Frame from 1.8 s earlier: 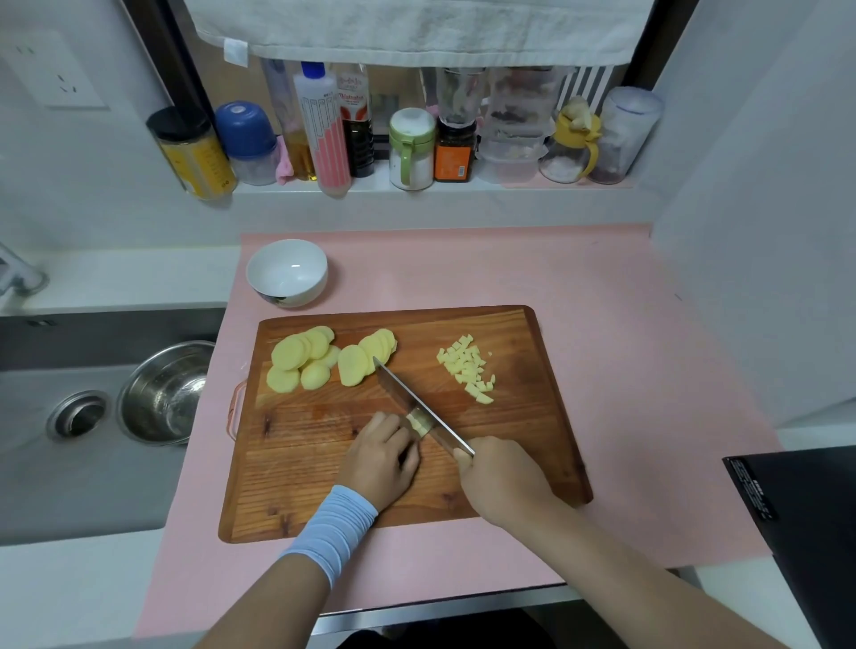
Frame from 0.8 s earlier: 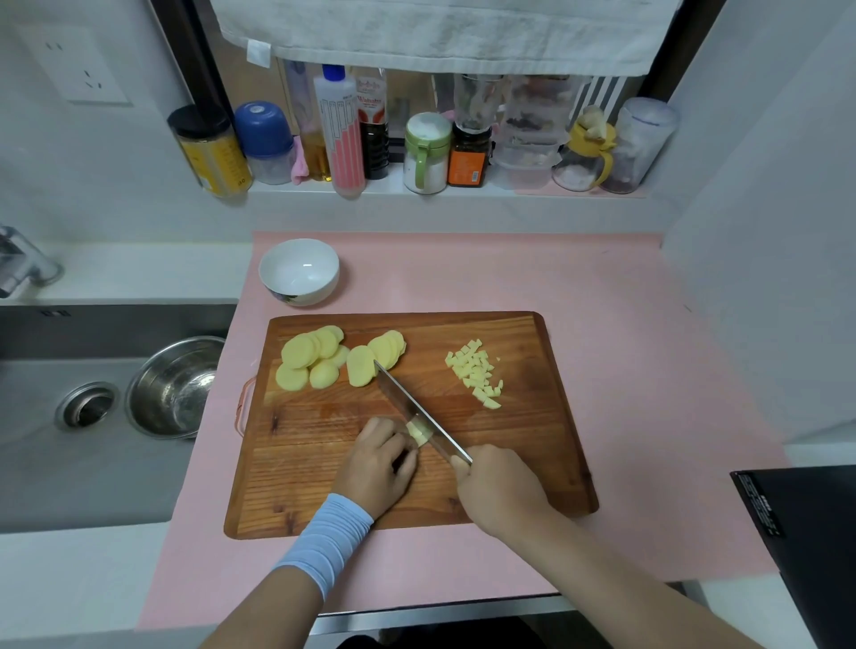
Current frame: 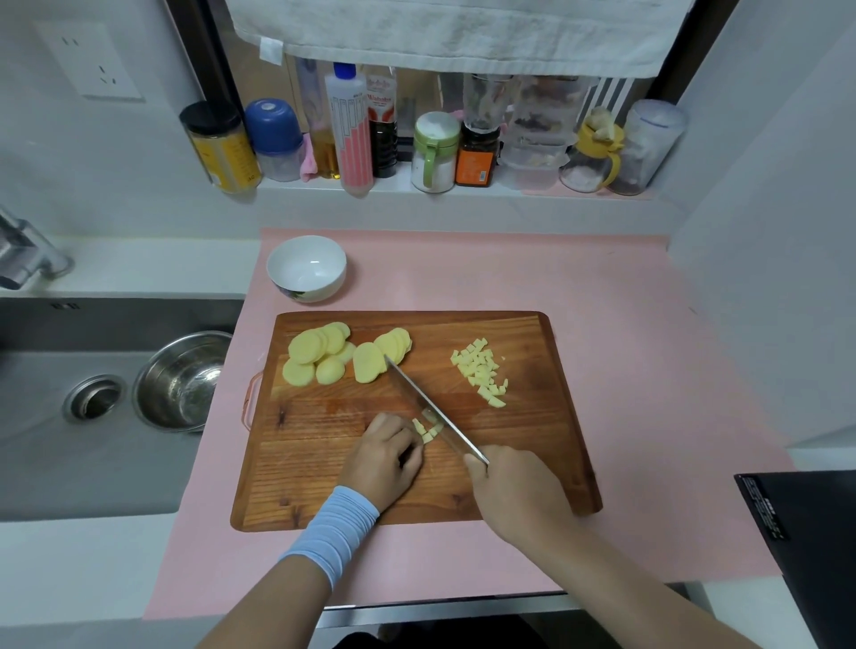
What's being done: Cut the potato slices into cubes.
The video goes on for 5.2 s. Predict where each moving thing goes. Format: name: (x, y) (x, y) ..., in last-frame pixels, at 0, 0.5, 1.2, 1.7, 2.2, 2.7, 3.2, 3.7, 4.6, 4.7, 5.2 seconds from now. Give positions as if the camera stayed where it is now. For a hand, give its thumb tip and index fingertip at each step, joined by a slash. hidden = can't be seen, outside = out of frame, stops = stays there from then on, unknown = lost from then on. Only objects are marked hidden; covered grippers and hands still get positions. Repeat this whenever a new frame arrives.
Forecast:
steel kitchen cleaver: (441, 418) (431, 427) (426, 418) (422, 432) (419, 421) (446, 398) (462, 433) (449, 439) (488, 394) (491, 390) (536, 348)
bunch of potato strips: (421, 431) (419, 436) (411, 434) (414, 438) (405, 439) (429, 420) (437, 411) (442, 405) hidden hidden hidden
left hand: (419, 441)/(416, 446) (417, 442)/(415, 448) (407, 447)/(405, 449) (407, 447)/(406, 451) (400, 446)/(399, 439) (392, 403)/(392, 407) (416, 411)/(440, 420) (426, 397)/(461, 396) (384, 396)/(397, 381) (403, 397)/(412, 379) (493, 404)/(461, 352)
right hand: (470, 446)/(472, 472) (461, 456)/(464, 477) (452, 448)/(459, 476) (451, 461)/(456, 485) (445, 451)/(458, 481) (474, 422)/(479, 449) (491, 436)/(479, 422) (506, 484)/(491, 462) (510, 420)/(521, 452) (518, 414)/(527, 448) (560, 375)/(575, 409)

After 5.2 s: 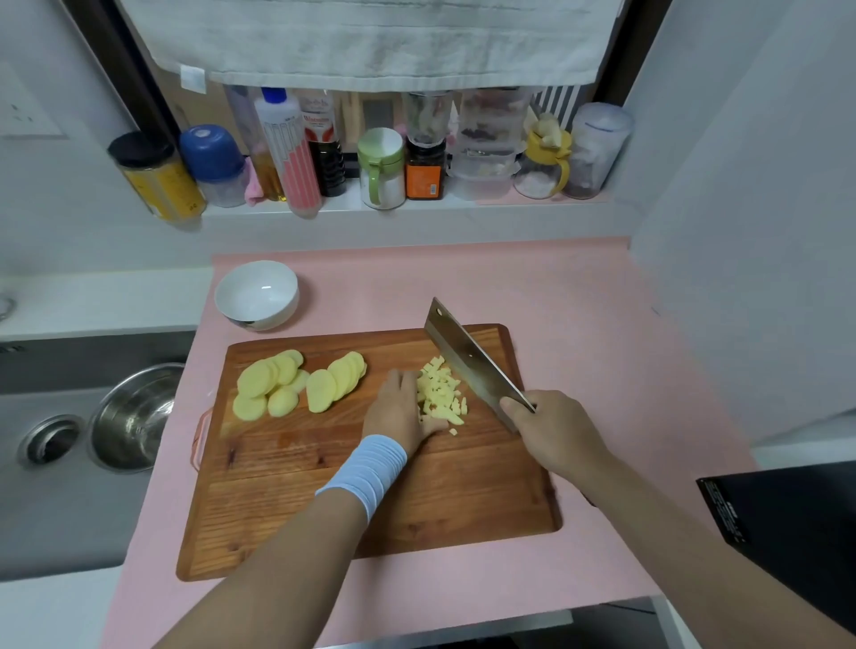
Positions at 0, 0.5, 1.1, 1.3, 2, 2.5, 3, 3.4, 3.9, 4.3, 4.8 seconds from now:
steel kitchen cleaver: (483, 371) (425, 390) (375, 410) (375, 425) (378, 451) (370, 466) (375, 454) (372, 452) (374, 468) (361, 455) (359, 467)
small stack of potato slices: (321, 389) (326, 389) (328, 410) (345, 449) (367, 466) (367, 467) (371, 470) (371, 472) stops
left hand: (451, 425)/(418, 373) (329, 411)/(317, 375) (342, 427)/(319, 394) (358, 470)/(332, 441) (363, 482)/(359, 479) stops
right hand: (508, 397)/(522, 432) (446, 414)/(453, 440) (395, 440)/(396, 475) (397, 454)/(400, 486) (411, 469)/(427, 503) (410, 481)/(415, 493) (412, 475)/(425, 505) (409, 471)/(419, 498) (413, 492)/(423, 517) (399, 481)/(414, 508) (396, 491)/(407, 515)

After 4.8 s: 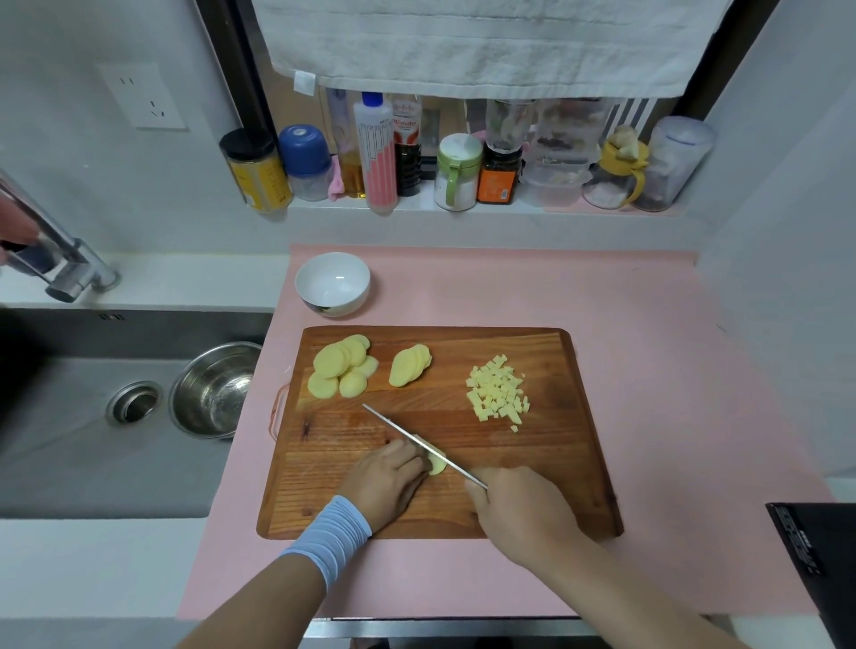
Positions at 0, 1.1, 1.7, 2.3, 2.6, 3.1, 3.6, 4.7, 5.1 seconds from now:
steel kitchen cleaver: (432, 450) (426, 448) (415, 436) (445, 435) (439, 469) (441, 454) (444, 461) (480, 407) (459, 440)
small stack of potato slices: (433, 460) (431, 464) (431, 468) (421, 463) (439, 443) (446, 431) (468, 438) (423, 446) (416, 446)
left hand: (426, 467)/(427, 468) (426, 467)/(425, 471) (426, 467)/(425, 470) (330, 419)/(347, 415) (394, 410)/(392, 422) (400, 407)/(397, 411) (469, 446)/(468, 444) (429, 454)/(430, 418) (417, 464)/(404, 437)
right hand: (468, 475)/(476, 500) (462, 475)/(478, 508) (445, 464)/(455, 488) (480, 454)/(491, 478) (500, 491)/(484, 464) (498, 468)/(487, 451) (505, 485)/(487, 458) (507, 445)/(515, 476) (488, 470)/(489, 494)

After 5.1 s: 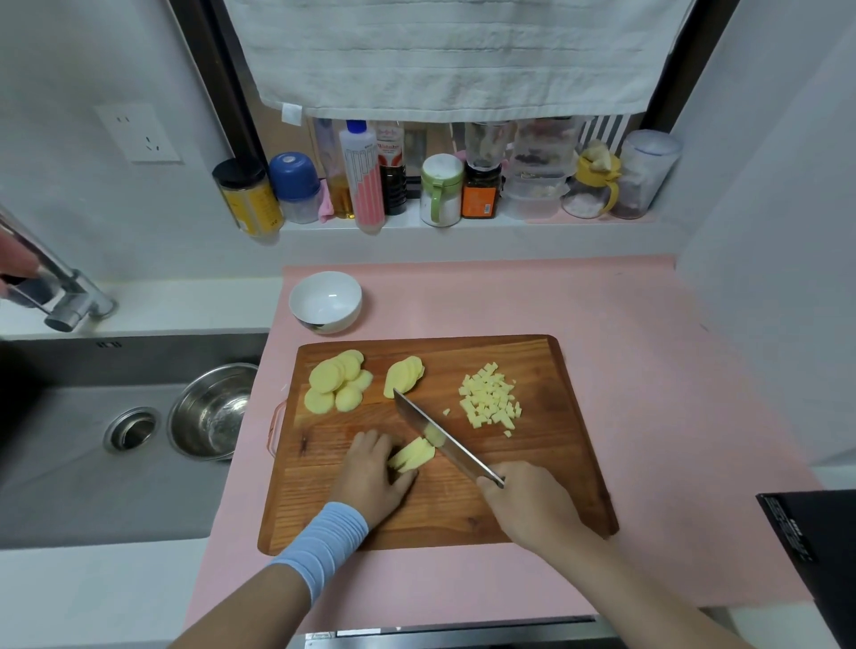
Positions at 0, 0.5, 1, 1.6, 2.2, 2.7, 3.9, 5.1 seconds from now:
steel kitchen cleaver: (452, 446) (443, 445) (433, 453) (429, 430) (429, 453) (416, 439) (409, 442) (399, 447)
small stack of potato slices: (412, 455) (419, 450) (421, 451) (417, 450) (414, 459) (408, 460) (402, 464) (392, 468)
left hand: (413, 472)/(400, 447) (418, 472)/(409, 467) (414, 466)/(410, 469) (415, 465)/(412, 467) (413, 465)/(411, 469) (405, 473)/(401, 471) (399, 473)/(397, 473) (392, 476)/(389, 469)
right hand: (482, 473)/(484, 497) (473, 468)/(470, 485) (466, 480)/(461, 489) (454, 464)/(458, 486) (459, 482)/(457, 501) (446, 473)/(449, 496) (437, 475)/(441, 500) (427, 477)/(433, 502)

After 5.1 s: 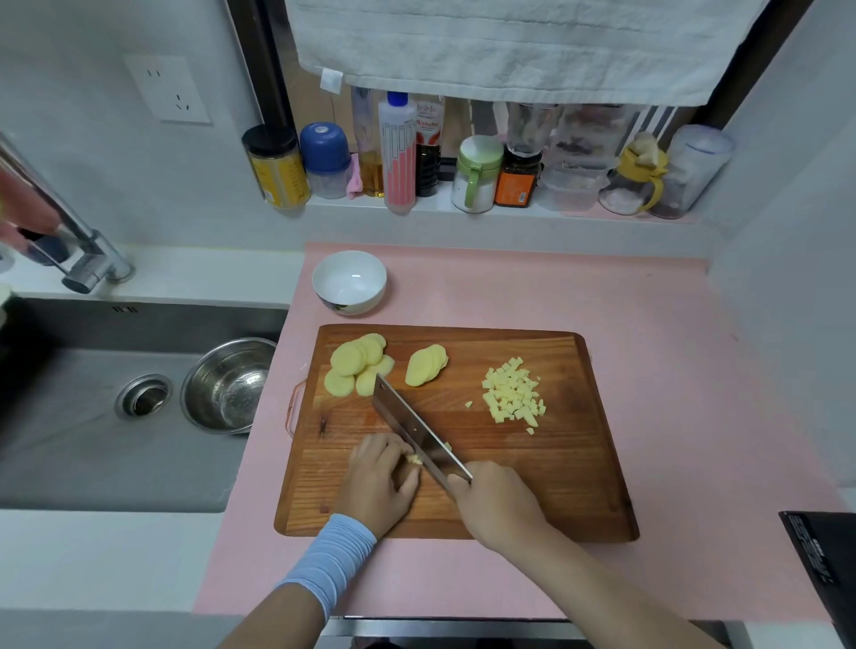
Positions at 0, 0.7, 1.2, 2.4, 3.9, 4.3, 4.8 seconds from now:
steel kitchen cleaver: (424, 438) (496, 396) (505, 405) (502, 399) (495, 392) (483, 384) (469, 411)
small stack of potato slices: (415, 458) (453, 438) (454, 435) (458, 420) hidden hidden hidden
small stack of potato slices: (421, 368) (421, 368) (421, 368) (421, 368) (427, 366) (417, 360) (437, 449)
left hand: (413, 465)/(409, 458) (434, 418)/(439, 399) (404, 381)/(422, 371) (471, 445)/(453, 412) (426, 373)/(420, 354) (403, 357)/(407, 367) (430, 433)/(434, 430)
right hand: (452, 470)/(457, 496) (523, 427)/(526, 453) (549, 426)/(537, 411) (533, 436)/(543, 463) (517, 424)/(517, 442) (504, 414)/(502, 430) (500, 440)/(506, 468)

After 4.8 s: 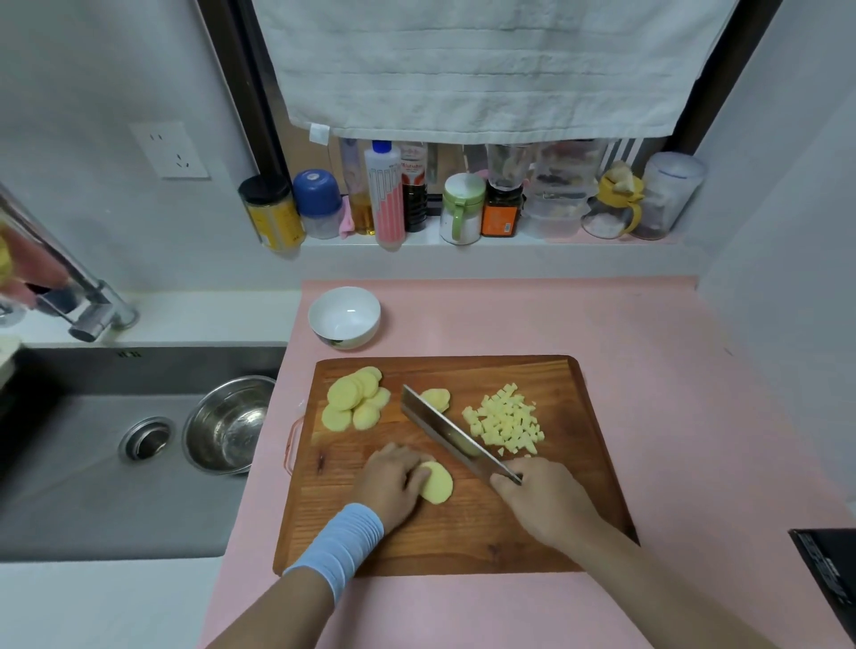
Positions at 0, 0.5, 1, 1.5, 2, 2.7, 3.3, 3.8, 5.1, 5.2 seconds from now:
steel kitchen cleaver: (463, 442) (449, 469) (452, 480) (442, 464) (447, 482) (437, 470) (446, 483) (424, 470) stops
small stack of potato slices: (435, 482) (436, 485) (437, 485) (439, 485) (437, 488) (437, 488) (436, 492) (436, 492) (434, 500) (433, 500)
left hand: (427, 465)/(431, 462) (435, 499)/(430, 496) (435, 501)/(433, 496) (435, 499)/(431, 498) (434, 499)/(431, 500) (432, 501)/(431, 502) (432, 497)/(429, 500) (431, 498)/(427, 504) (429, 501)/(429, 502) (418, 501)/(424, 504)
right hand: (495, 470)/(502, 498) (488, 488)/(489, 511) (493, 492)/(505, 513) (485, 487)/(503, 511) (488, 495)/(498, 519) (480, 494)/(498, 513) (488, 506)/(513, 533) (467, 496)/(485, 514) (456, 495)/(484, 516) (458, 486)/(490, 509)

